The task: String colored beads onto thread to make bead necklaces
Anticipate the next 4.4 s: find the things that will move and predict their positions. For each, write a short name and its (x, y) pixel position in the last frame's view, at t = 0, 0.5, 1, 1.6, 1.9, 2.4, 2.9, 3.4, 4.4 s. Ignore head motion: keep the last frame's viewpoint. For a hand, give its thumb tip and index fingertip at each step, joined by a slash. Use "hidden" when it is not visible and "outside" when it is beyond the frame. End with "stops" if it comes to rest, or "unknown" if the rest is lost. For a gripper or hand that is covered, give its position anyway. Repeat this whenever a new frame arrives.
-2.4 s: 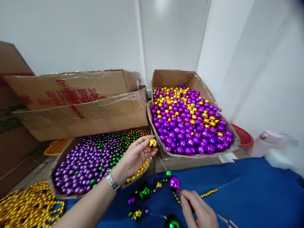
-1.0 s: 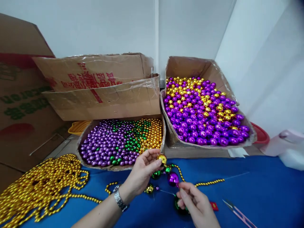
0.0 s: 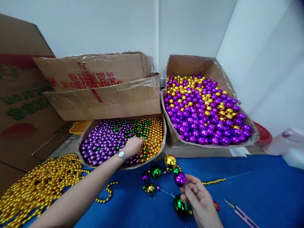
long beading needle: (174, 168) (174, 168) (172, 170) (165, 172) (166, 171) (166, 178) (171, 199) (177, 188) outside
large gold bead: (170, 162) (170, 161) (167, 163) (161, 166) (161, 165) (160, 172) (168, 213) (189, 205) (253, 180)
large purple bead: (180, 179) (180, 179) (178, 180) (173, 183) (174, 182) (174, 187) hidden hidden (231, 189)
small green bead: (176, 171) (176, 171) (173, 172) (168, 175) (169, 174) (167, 179) hidden hidden (237, 183)
small light purple bead: hidden hidden hidden (151, 154) (151, 155) (154, 166) (167, 209) (192, 200) (266, 175)
left hand: (140, 146)/(143, 145) (143, 154)/(144, 155) (139, 162)/(141, 164) (151, 152)/(154, 151) (151, 154)/(155, 154) (155, 166)/(158, 164) (170, 204)/(171, 205) (178, 174)/(177, 178) (155, 192)/(162, 186)
right hand: (187, 185)/(184, 178) (187, 185)/(185, 177) (184, 187)/(182, 179) (182, 189)/(179, 180) (183, 188)/(180, 180) (181, 195)/(179, 186) (186, 211)/(177, 194) (181, 205)/(176, 207) outside/(294, 154)

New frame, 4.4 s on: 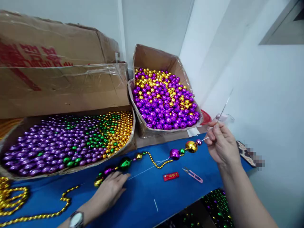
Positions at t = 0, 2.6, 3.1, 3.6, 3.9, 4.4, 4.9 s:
multicolored bead necklace: (119, 168) (85, 189) stops
long beading needle: (225, 106) hidden (109, 196) (106, 200) (109, 197) (117, 194) (121, 193)
large gold bead: (191, 147) (118, 199) stops
large purple bead: (175, 155) (91, 213) stops
small green bead: (182, 151) (107, 206) stops
small light purple bead: (199, 142) (128, 196) stops
extra-large green bead: hidden hidden (77, 184) (75, 186) (80, 187) (93, 190) (103, 189)
right hand: (216, 125)/(211, 125) (141, 179)/(136, 173) (130, 208)/(120, 207) (128, 213)/(119, 212) (130, 209)/(120, 207) (133, 202)/(124, 197) (133, 199)/(125, 197)

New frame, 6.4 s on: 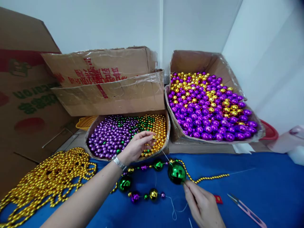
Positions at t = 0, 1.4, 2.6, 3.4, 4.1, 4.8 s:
long beading needle: (167, 158) (178, 169) (261, 140) (203, 161) (176, 170) (176, 177)
extra-large green bead: (177, 173) (180, 186) (158, 206) stops
small gold bead: (154, 137) (175, 165) (171, 191) stops
large purple bead: hidden hidden hidden (179, 138) (157, 159) (162, 165)
left hand: (153, 137)/(156, 135) (174, 157)/(175, 160) (185, 159)/(183, 155) (181, 139)/(180, 132) (154, 154)/(159, 151) (162, 163)/(163, 157)
right hand: (186, 189)/(180, 187) (184, 177)/(176, 175) (254, 164)/(242, 159) (211, 182)/(203, 174) (196, 191)/(189, 183) (193, 191)/(185, 184)

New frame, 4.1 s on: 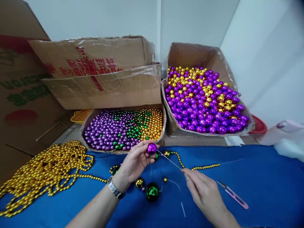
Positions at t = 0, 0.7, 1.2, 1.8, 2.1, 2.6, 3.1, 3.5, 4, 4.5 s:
long beading needle: (170, 160) (170, 166) (167, 156) stops
large purple bead: (152, 149) (156, 155) (176, 164) (176, 164) (177, 163) (176, 163) (174, 163) (175, 164) stops
small gold bead: hidden hidden hidden hidden hidden (150, 136) (154, 143) (155, 145) (152, 138) hidden
left hand: (149, 145)/(154, 142) (156, 153)/(158, 148) (156, 155)/(159, 147) (141, 139)/(143, 140) (141, 142)/(143, 144) (150, 136)/(153, 134) (154, 143)/(156, 140) (155, 145)/(157, 142) (154, 140)/(154, 137) (143, 135)/(146, 135)

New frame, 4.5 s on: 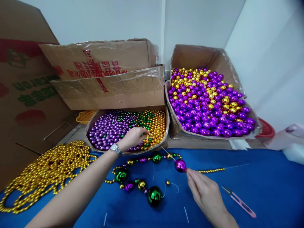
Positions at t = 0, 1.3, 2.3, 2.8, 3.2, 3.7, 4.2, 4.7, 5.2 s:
long beading needle: (171, 157) (171, 156) hidden hidden hidden (170, 147) (171, 148) (171, 153) (177, 153)
large purple bead: (181, 166) (179, 165) hidden hidden hidden (180, 159) (179, 158) (180, 163) (183, 163)
small green bead: hidden (159, 144) hidden hidden hidden (173, 152) (172, 150) (173, 155) (179, 155)
large gold bead: hidden hidden hidden hidden (180, 103) (163, 133) (166, 139) (165, 146) (174, 149)
left hand: (146, 136)/(149, 136) (159, 141)/(163, 141) (182, 94)/(180, 92) (183, 95)/(181, 94) (180, 99)/(180, 99) (163, 131)/(161, 129) (166, 139)/(163, 133) (168, 149)/(164, 141) (149, 134)/(151, 132)

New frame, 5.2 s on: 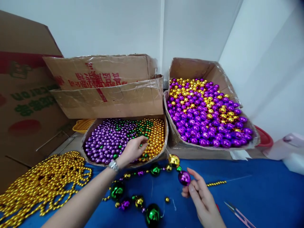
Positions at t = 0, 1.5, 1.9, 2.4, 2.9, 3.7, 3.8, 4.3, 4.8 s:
multicolored bead necklace: (131, 186) (131, 186) (131, 186) (131, 186) (131, 186) (131, 186) (131, 186) (131, 186) (157, 208)
long beading needle: (178, 166) (178, 166) (178, 166) (179, 164) (176, 167) (172, 170) (173, 170) (187, 175) (183, 172)
large purple bead: (184, 178) (185, 179) (186, 178) (187, 177) (184, 180) (181, 181) (181, 180) (185, 202) (181, 217)
small green bead: (179, 168) (180, 169) (180, 168) (181, 168) (178, 170) (174, 172) (174, 172) (182, 201) (180, 208)
large gold bead: (174, 161) (174, 161) (175, 161) (176, 159) (171, 163) (167, 167) (168, 166) (183, 194) (185, 202)
small light purple bead: hidden hidden hidden hidden hidden (158, 154) (162, 159) (183, 188) (188, 197)
left hand: (148, 145)/(150, 143) (146, 160)/(148, 160) (146, 153)/(147, 154) (142, 146)/(143, 147) (148, 148)/(149, 147) (160, 155)/(161, 151) (165, 160)/(164, 155) (182, 171)/(181, 174) (179, 156)/(178, 152)
right hand: (192, 183)/(188, 170) (193, 183)/(189, 170) (195, 183)/(191, 170) (194, 184)/(191, 170) (192, 185)/(188, 172) (189, 188)/(185, 173) (189, 190)/(184, 174) (196, 190)/(190, 177) (196, 182)/(188, 182)

